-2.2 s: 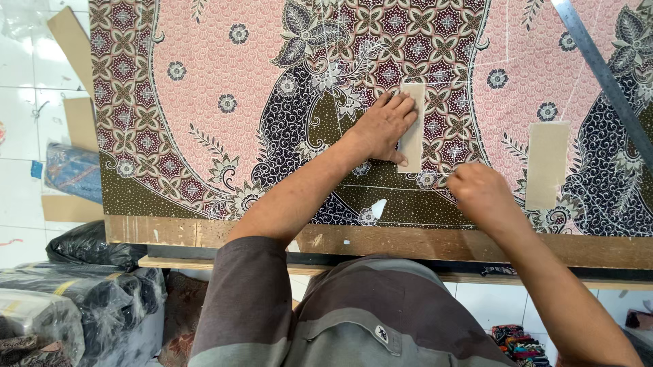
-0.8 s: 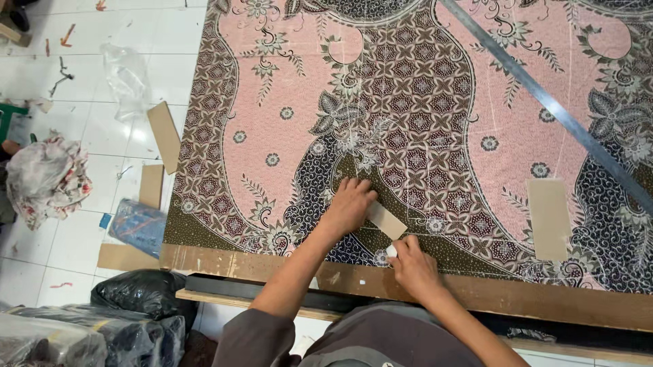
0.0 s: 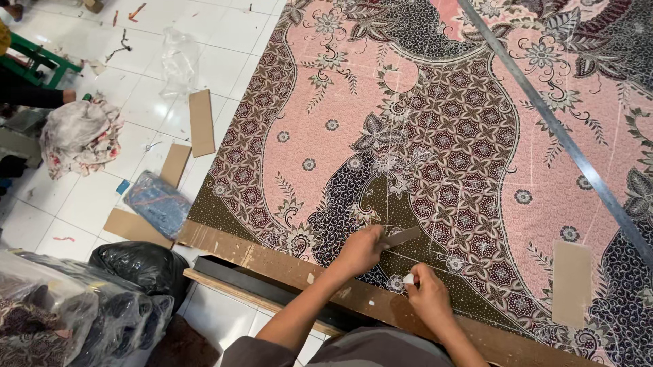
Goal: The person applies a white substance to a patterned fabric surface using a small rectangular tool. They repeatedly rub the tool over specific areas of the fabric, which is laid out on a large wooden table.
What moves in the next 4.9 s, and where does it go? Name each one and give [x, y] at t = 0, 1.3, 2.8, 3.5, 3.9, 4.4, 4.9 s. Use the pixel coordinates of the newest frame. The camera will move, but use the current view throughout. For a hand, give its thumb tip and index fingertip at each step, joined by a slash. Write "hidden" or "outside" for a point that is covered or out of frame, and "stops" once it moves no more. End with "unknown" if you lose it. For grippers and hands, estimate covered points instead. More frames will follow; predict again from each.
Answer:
narrow cardboard strip template: [398, 239] [462, 303] [442, 271] [438, 267] [436, 269] [439, 271] [444, 274]
long steel ruler: [551, 120] [551, 120] [562, 115] [579, 145] [603, 160] outside outside
wedge-shaped white tailor's chalk: [409, 278] outside hidden hidden hidden hidden hidden
left hand: [385, 244]/[379, 240] [458, 301]/[454, 296] [432, 279]/[431, 263] [427, 276]/[426, 259] [427, 277]/[425, 260] [431, 279]/[428, 261] [435, 276]/[433, 261]
right hand: [407, 282]/[413, 274] [625, 341]/[629, 334] [648, 268]/outside [632, 292]/[649, 280] outside outside outside

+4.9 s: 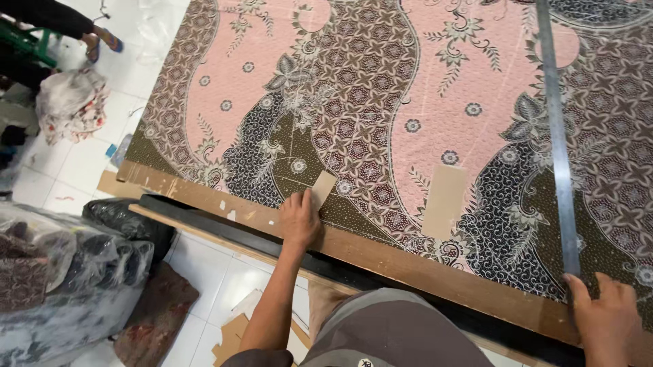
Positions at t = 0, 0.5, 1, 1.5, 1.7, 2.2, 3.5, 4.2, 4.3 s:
wide cardboard template: [445, 202] [445, 202] [453, 182] [455, 180] [451, 177] [448, 190] [458, 149] [499, 102] [467, 121]
long steel ruler: [555, 117] [544, 109] stops
left hand: [312, 202]/[309, 188] [378, 228]/[379, 213] [386, 225]/[389, 208] [382, 224]/[385, 209] [381, 225]/[385, 209] [382, 232]/[386, 215] [383, 238]/[387, 223] [382, 239]/[385, 227] [383, 238]/[385, 228]
right hand: [566, 279]/[599, 283] [431, 216]/[449, 202] [425, 212]/[446, 193] [440, 210]/[459, 189] [446, 207]/[464, 186] [447, 212]/[466, 201] [467, 170]/[470, 165] [500, 136]/[510, 128] [474, 148]/[482, 139]

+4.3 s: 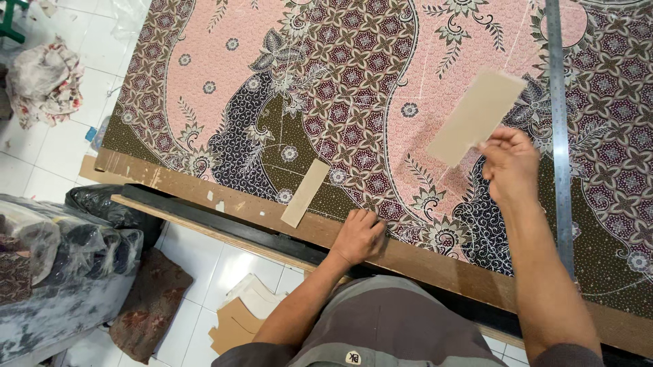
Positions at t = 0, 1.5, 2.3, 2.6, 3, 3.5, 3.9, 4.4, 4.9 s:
wide cardboard template: [475, 118] [420, 141] [419, 141] [420, 142] stops
right hand: [482, 143]/[490, 134] [430, 155]/[437, 147] [429, 155]/[436, 149] [430, 155]/[436, 148] [428, 160]/[435, 153] stops

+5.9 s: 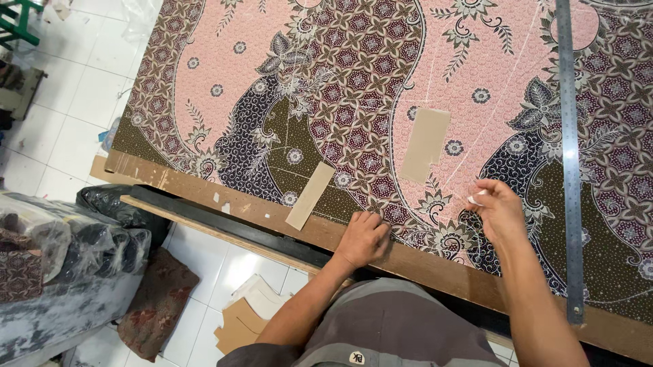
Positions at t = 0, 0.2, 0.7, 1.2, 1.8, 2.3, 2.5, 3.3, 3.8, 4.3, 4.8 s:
small white tailor's chalk: [476, 198] [498, 208] [500, 217] [497, 220] [494, 220] [500, 199] [485, 175] [443, 117] [418, 102] [428, 93] [518, 129]
wedge-shaped white tailor's chalk: [472, 201] [486, 209] [492, 219] [490, 218] stops
left hand: [386, 237]/[387, 230] [387, 226]/[387, 223] [404, 170]/[411, 147] [409, 164]/[418, 137] [407, 164]/[417, 139] [409, 164]/[419, 140] [410, 164]/[419, 140] [406, 165]/[419, 133] [406, 161]/[419, 133] [411, 165]/[420, 134] [412, 167]/[421, 134]
right hand: [474, 193]/[476, 184] [489, 206]/[492, 196] [495, 217]/[497, 211] [493, 221]/[496, 216] [489, 219]/[492, 218] [492, 197]/[496, 196] [480, 174]/[483, 176] [448, 118]/[445, 112] [425, 106]/[420, 104] [434, 93]/[430, 87] [517, 131]/[521, 129]

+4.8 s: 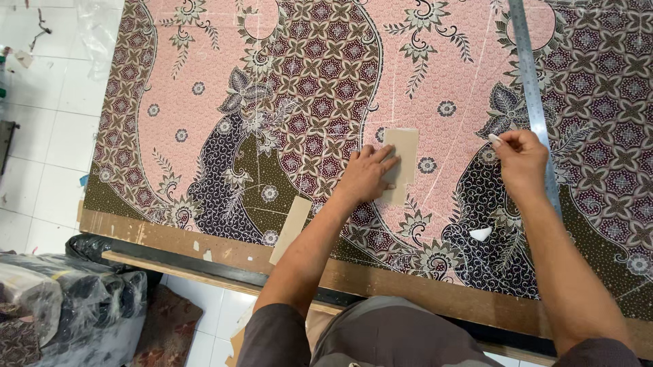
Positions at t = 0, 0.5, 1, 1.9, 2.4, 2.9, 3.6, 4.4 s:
small white tailor's chalk: [495, 140] [484, 152] [405, 131] [403, 129] [401, 128] [415, 112] [422, 145] [420, 194]
left hand: [393, 193]/[397, 157] [393, 190]/[401, 157] [391, 193]/[404, 158] [390, 188]/[404, 156] [385, 186]/[404, 156] [387, 187]/[406, 159] [385, 194]/[405, 164] [389, 196]/[411, 162]
right hand: [494, 142]/[498, 140] [485, 155]/[487, 152] [411, 133]/[408, 129] [436, 134]/[435, 136] [410, 133]/[404, 131] [419, 116]/[417, 110] [424, 142]/[426, 143] [428, 199]/[423, 192]

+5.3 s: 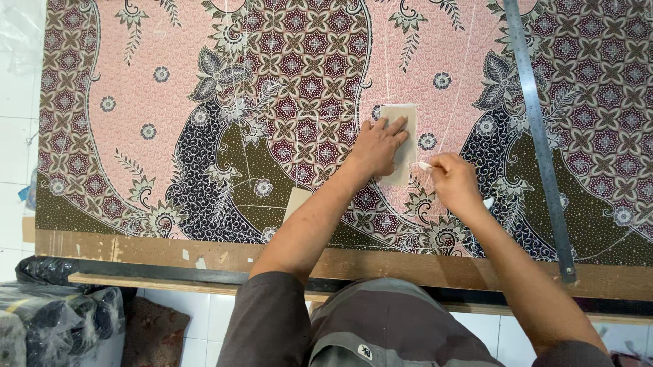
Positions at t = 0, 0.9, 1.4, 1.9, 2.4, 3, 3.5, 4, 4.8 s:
small white tailor's chalk: [424, 166] [423, 192] [403, 187] [399, 182] [409, 181] [378, 183] [378, 179] [405, 130] [377, 108]
left hand: [389, 169]/[405, 132] [393, 170]/[407, 132] [384, 165]/[401, 131] [387, 166]/[403, 133] [386, 170]/[401, 133] [386, 171]/[402, 136] [385, 172]/[402, 137] [391, 156]/[395, 144] [389, 155]/[393, 140]
right hand: [434, 166]/[431, 162] [429, 195]/[423, 190] [415, 189]/[406, 184] [415, 188]/[402, 182] [426, 186]/[415, 181] [391, 186]/[384, 183] [384, 189]/[374, 184] [410, 132]/[409, 124] [381, 103]/[380, 103]

